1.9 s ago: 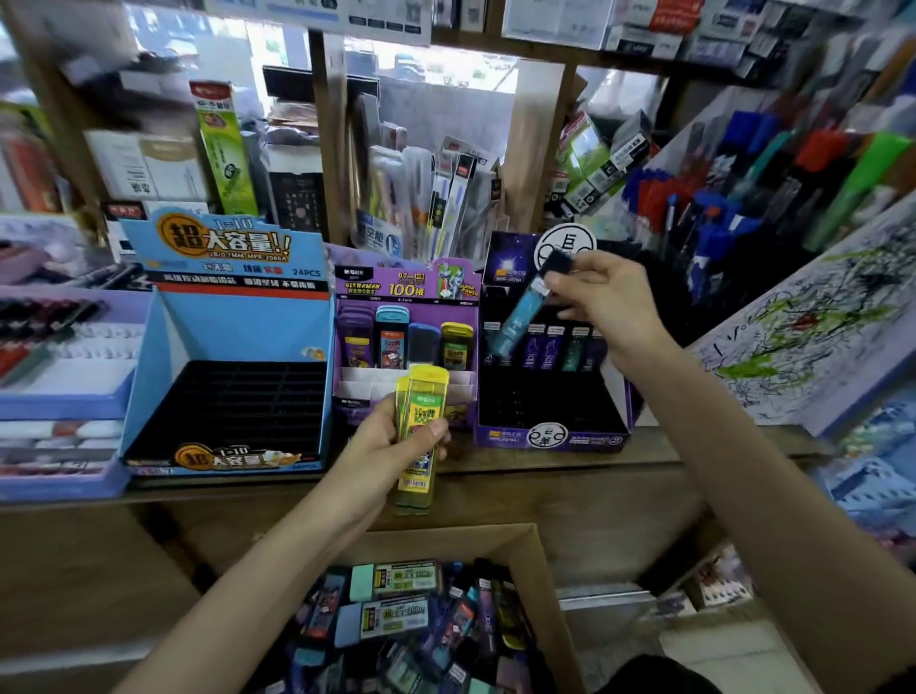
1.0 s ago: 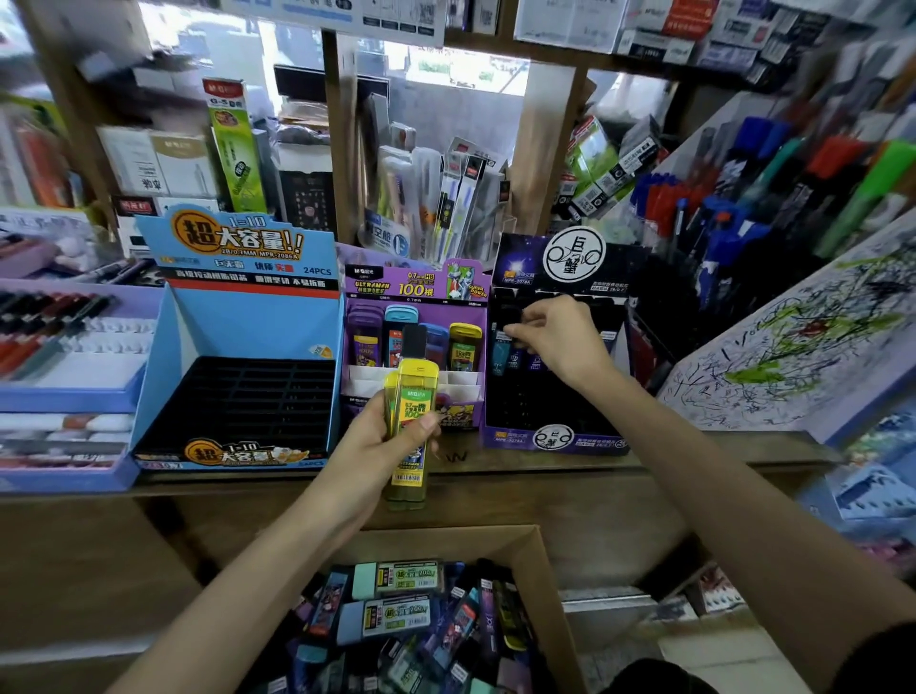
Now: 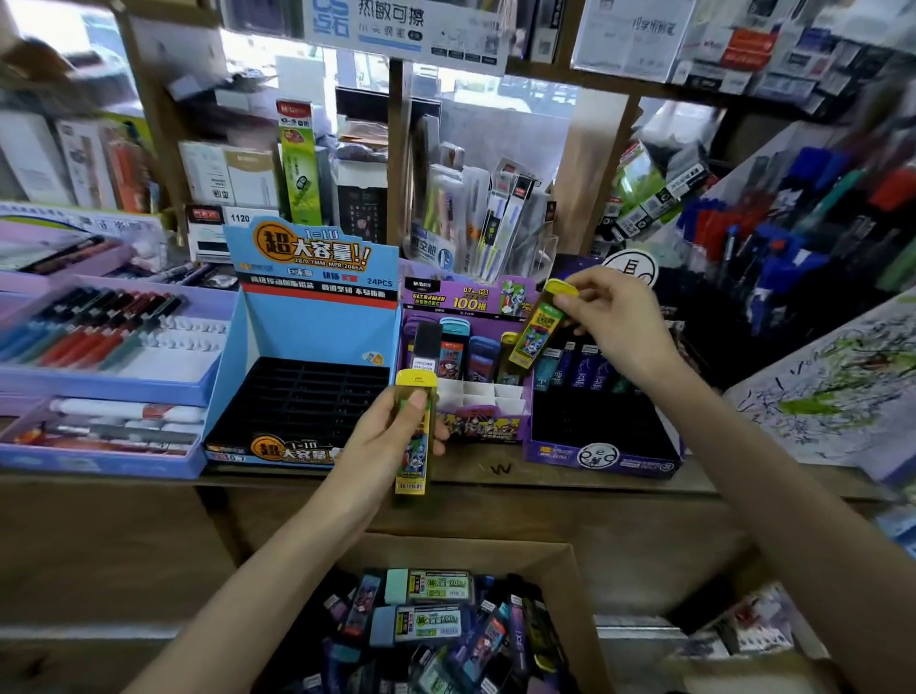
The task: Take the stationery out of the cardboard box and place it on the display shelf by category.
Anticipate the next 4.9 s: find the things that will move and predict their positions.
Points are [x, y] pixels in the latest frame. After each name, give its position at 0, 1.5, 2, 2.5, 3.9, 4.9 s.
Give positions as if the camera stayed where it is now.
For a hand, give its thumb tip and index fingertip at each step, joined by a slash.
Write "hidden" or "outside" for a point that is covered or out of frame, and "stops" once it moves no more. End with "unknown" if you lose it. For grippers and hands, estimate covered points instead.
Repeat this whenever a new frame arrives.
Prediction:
yellow lead case: [538, 325] [512, 346] hidden hidden hidden hidden
yellow lead case: [414, 434] [527, 348] [512, 359] stops
slim pink-blue lead case with black cap: [425, 358] [436, 407] [436, 408] [496, 392] [564, 369] [565, 368]
left hand: [422, 393]/[443, 396] [436, 409]/[455, 420] [434, 411]/[453, 423] [495, 395]/[514, 409] [539, 338]/[554, 316] [391, 687]/[399, 642]
right hand: [555, 299]/[556, 295] [559, 315]/[557, 312] [527, 337]/[526, 319] [554, 336]/[540, 330] [574, 350]/[575, 346] [533, 660]/[535, 630]

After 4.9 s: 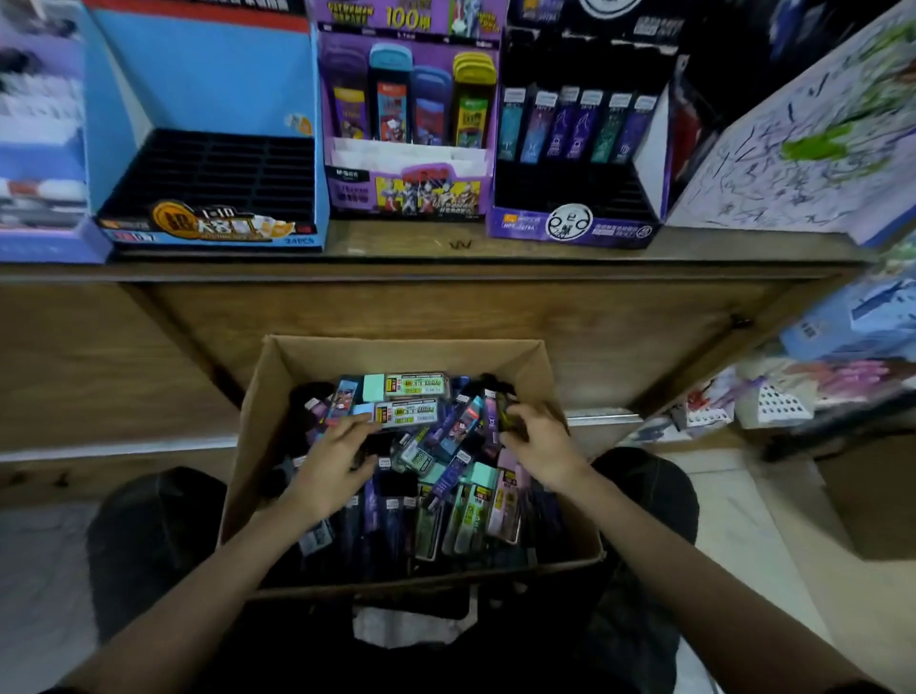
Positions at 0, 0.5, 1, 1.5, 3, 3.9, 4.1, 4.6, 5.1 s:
slim dark maroon lead case: hidden hidden hidden hidden [444, 403] [576, 156] [606, 99] [569, 115] [561, 132]
yellow lead case: hidden hidden hidden hidden [446, 443] [428, 260] [421, 206] [422, 199] [429, 202]
wide lead case with light blue cap: [396, 414] [412, 411] [400, 452] [379, 480] [418, 450] [404, 264] [398, 211] [398, 204] [407, 206]
slim purple lead case with black cap: hidden hidden hidden hidden [415, 415] [377, 251] [364, 196] [367, 188] [374, 192]
wide lead case with mint cap: [405, 386] [405, 386] [412, 423] [397, 442] stops
left hand: [373, 460]/[378, 428] [423, 416]/[407, 378] [402, 470]/[412, 418] [372, 455]/[339, 449] [441, 398]/[445, 394] [430, 222]/[435, 213] [423, 165]/[431, 154] [423, 155]/[430, 144] [429, 155]/[434, 146]
right hand: [501, 432]/[504, 412] [475, 407]/[500, 388] [472, 443]/[476, 409] [460, 436]/[481, 410] [433, 414]/[437, 390] [565, 158]/[567, 150] [615, 76]/[614, 76] [567, 103]/[571, 94] [561, 125]/[581, 147]

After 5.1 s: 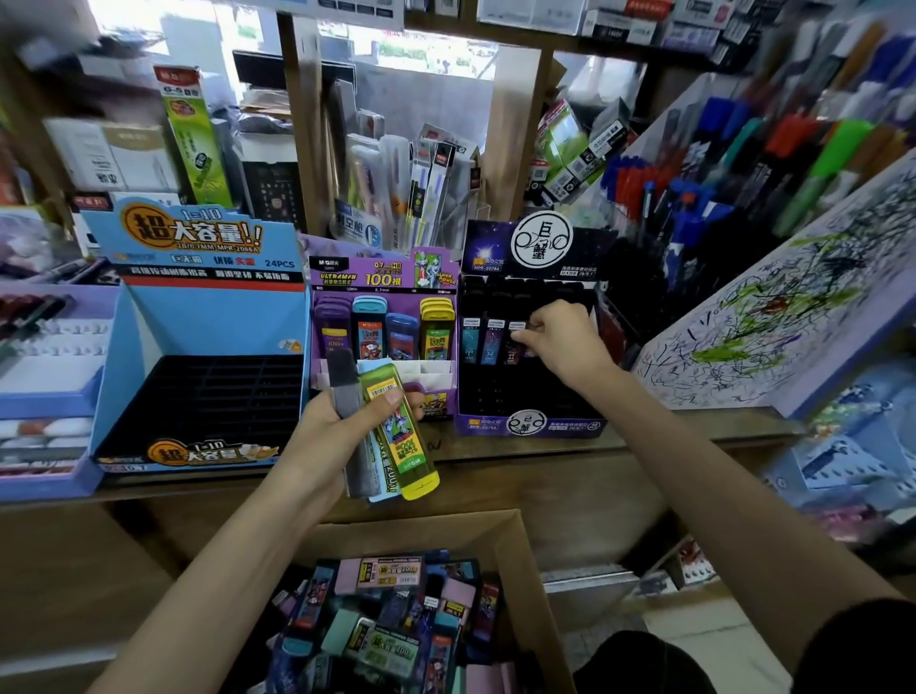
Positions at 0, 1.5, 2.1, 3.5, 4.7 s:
yellow lead case: [398, 432] [435, 342] [439, 355] stops
wide lead case with light blue cap: [378, 444] [337, 447] [363, 454] [287, 298] [278, 330]
slim purple lead case with black cap: [351, 422] [295, 438] [324, 441] [157, 438] [202, 427]
left hand: [398, 392]/[403, 376] [336, 407]/[337, 394] [374, 417]/[372, 391] [161, 391]/[162, 413] [190, 387]/[211, 393]
right hand: [513, 334]/[532, 350] [431, 326]/[428, 302] [349, 393]/[351, 391] [274, 265]/[280, 259] [248, 313]/[254, 314]

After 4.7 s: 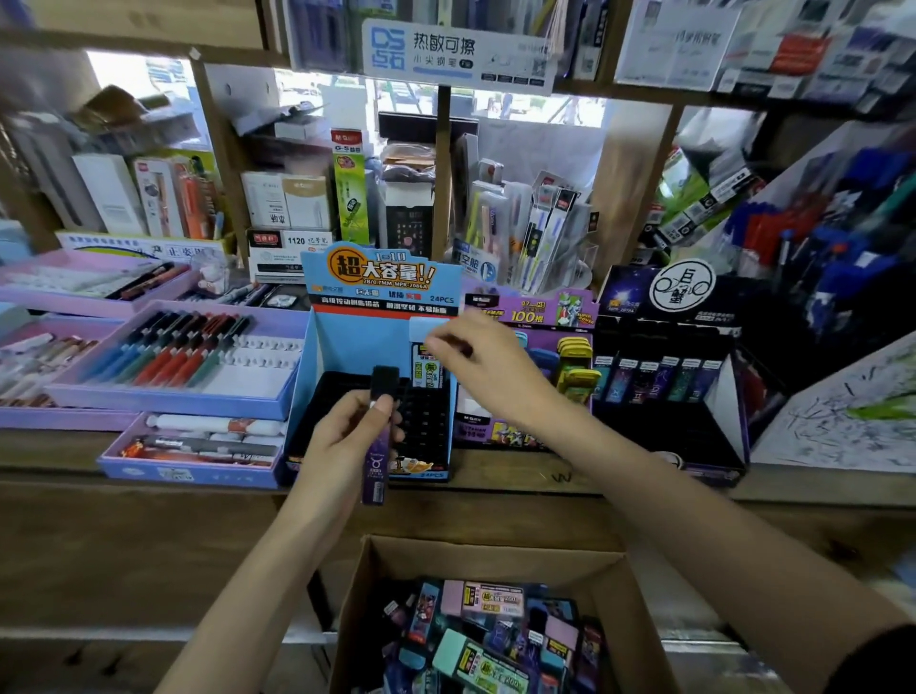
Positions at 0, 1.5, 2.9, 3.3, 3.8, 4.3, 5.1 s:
slim purple lead case with black cap: [379, 436] [665, 380] stops
wide lead case with mint cap: [479, 667] [479, 667] [495, 679] outside [517, 691] [551, 631] [534, 649]
teal cartoon lead case: [422, 618] [422, 618] [422, 618] [439, 625] [438, 629] [486, 627] [478, 601]
purple cartoon lead case: hidden hidden hidden hidden [441, 612] [466, 592] [494, 572]
left hand: [389, 401]/[399, 408] [626, 455]/[633, 424] [440, 692]/[429, 666] [448, 656]/[422, 648] [433, 653]/[433, 650] [486, 611]/[487, 590] [526, 599]/[510, 585]
right hand: [428, 340]/[425, 341] [677, 348]/[675, 351] [510, 679]/[535, 649] outside/[514, 681] outside [560, 655]/[542, 637] [553, 605]/[541, 614]

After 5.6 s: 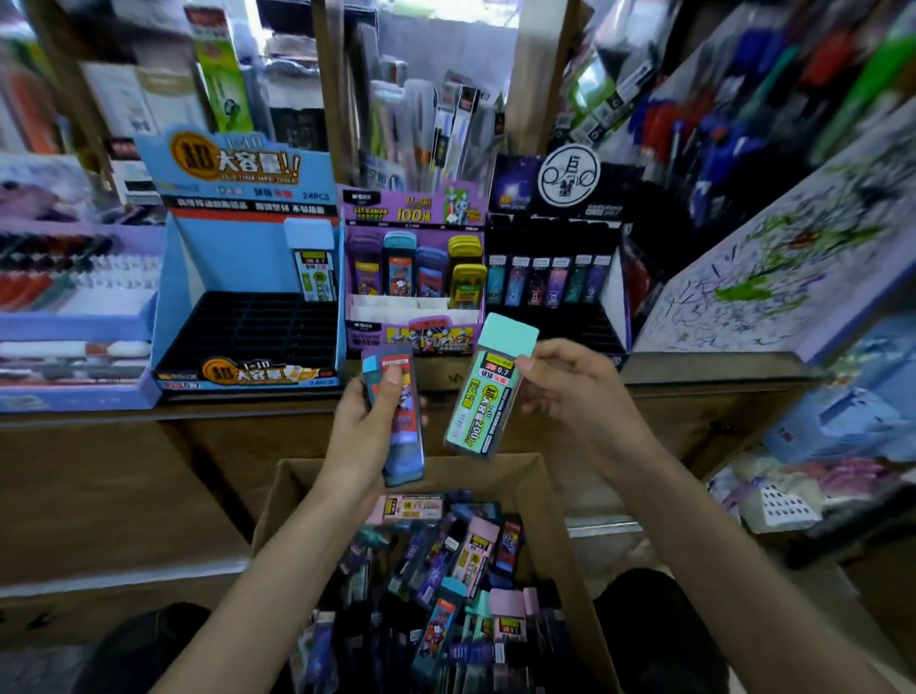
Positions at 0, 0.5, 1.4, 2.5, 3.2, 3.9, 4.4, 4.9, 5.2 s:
wide lead case with mint cap: [491, 386] [321, 232] [274, 260] stops
dark blue cartoon lead case: [398, 415] [212, 338] [170, 352] [363, 290] [444, 323] [434, 258] [434, 265] stops
teal cartoon lead case: [372, 401] [173, 312] [133, 336] [283, 340] [376, 328] [347, 343] [365, 327] [419, 224] [408, 249]
purple cartoon lead case: hidden hidden hidden [276, 290] [389, 282] [338, 288] [348, 317] [329, 345] [316, 352]
left hand: [395, 370]/[404, 372] [190, 283]/[214, 288] [141, 299]/[161, 310] [305, 289]/[295, 291] [415, 288]/[408, 286] [351, 309]/[357, 289] [373, 296]/[373, 278] [322, 293]/[336, 292] [307, 302]/[320, 302]
right hand: [519, 360]/[517, 366] [332, 204]/[340, 194] [271, 236]/[258, 203] [395, 287]/[400, 279] [442, 264]/[443, 262] [434, 222]/[433, 216] [396, 240]/[388, 237] [435, 174]/[434, 165] [408, 206]/[405, 197]

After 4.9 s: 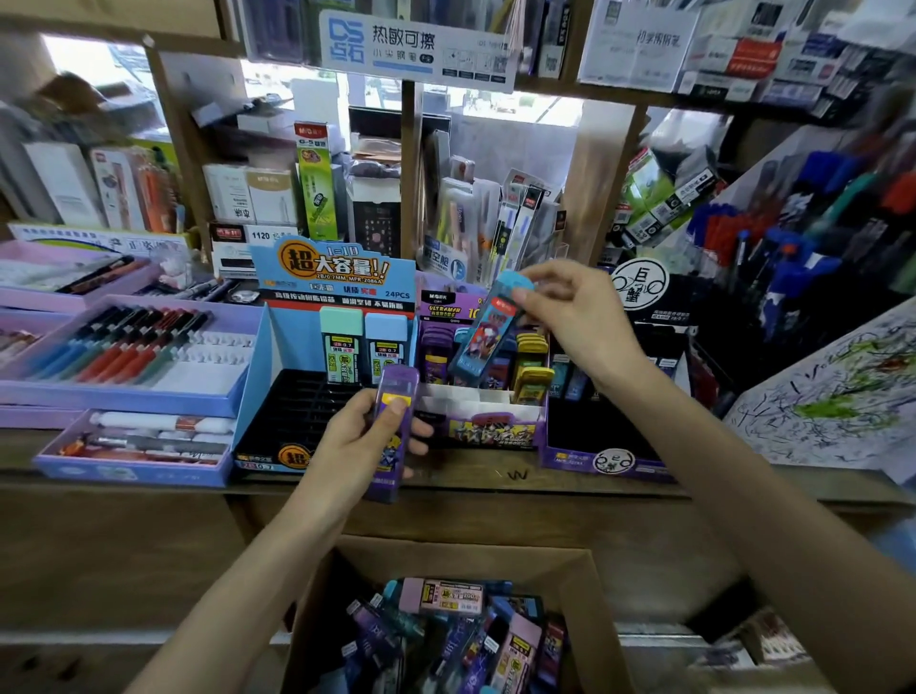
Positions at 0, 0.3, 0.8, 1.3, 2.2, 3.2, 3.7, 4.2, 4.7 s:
teal cartoon lead case: [490, 328] [475, 345] [470, 356] stops
purple cartoon lead case: [389, 432] [376, 437] [378, 440] [410, 435] [435, 360] [431, 352] stops
wide lead case with pink cap: [515, 654] [515, 654] [515, 654] [515, 654] [515, 654] [515, 654] [510, 667] [507, 679] [507, 679]
left hand: [400, 398]/[412, 397] [384, 404]/[395, 404] [385, 409]/[397, 409] [417, 402]/[431, 400] [388, 443]/[375, 422] outside outside/[404, 690] outside outside/[379, 690]
right hand: [514, 291]/[513, 283] [482, 313]/[480, 304] [475, 330]/[479, 317] [457, 356]/[450, 350] [436, 333]/[445, 320] outside outside/[492, 678] outside outside

